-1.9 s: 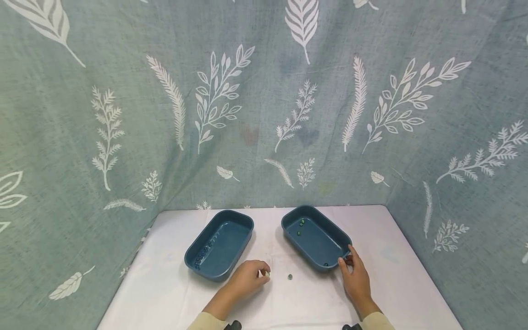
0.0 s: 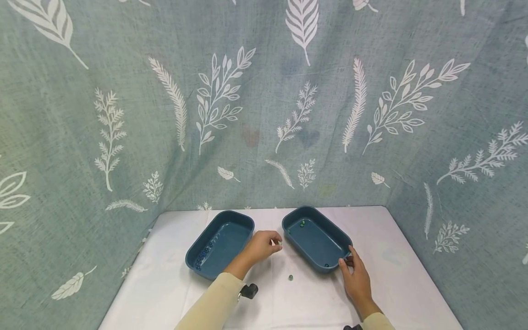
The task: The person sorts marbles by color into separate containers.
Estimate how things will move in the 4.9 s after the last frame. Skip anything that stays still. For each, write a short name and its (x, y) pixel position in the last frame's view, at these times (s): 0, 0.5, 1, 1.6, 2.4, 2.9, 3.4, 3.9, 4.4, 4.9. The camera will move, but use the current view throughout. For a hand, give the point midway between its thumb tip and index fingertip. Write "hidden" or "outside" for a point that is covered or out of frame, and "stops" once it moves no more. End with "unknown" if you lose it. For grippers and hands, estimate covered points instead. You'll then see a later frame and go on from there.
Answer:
green glass marble: (280, 243) (283, 237) (287, 234) (290, 231) hidden hidden hidden hidden hidden hidden
left hand: (272, 244) (275, 238) (279, 233) (282, 231) (282, 231) (282, 231) (279, 246) (280, 266) (282, 273) (283, 275)

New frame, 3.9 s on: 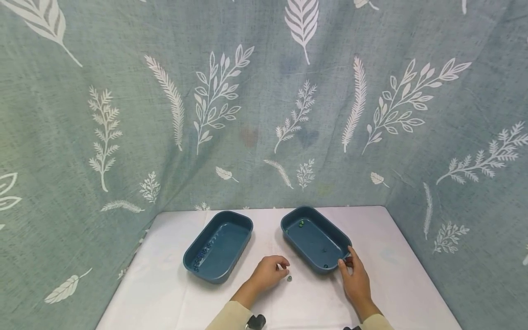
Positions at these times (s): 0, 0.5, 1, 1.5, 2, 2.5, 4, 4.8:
green glass marble: (289, 278) (289, 278) (290, 276) (290, 276) (285, 273) (282, 266) (285, 239) (290, 238)
left hand: (279, 267) (281, 274) (282, 276) (282, 277) (276, 273) (273, 266) (276, 239) (282, 237)

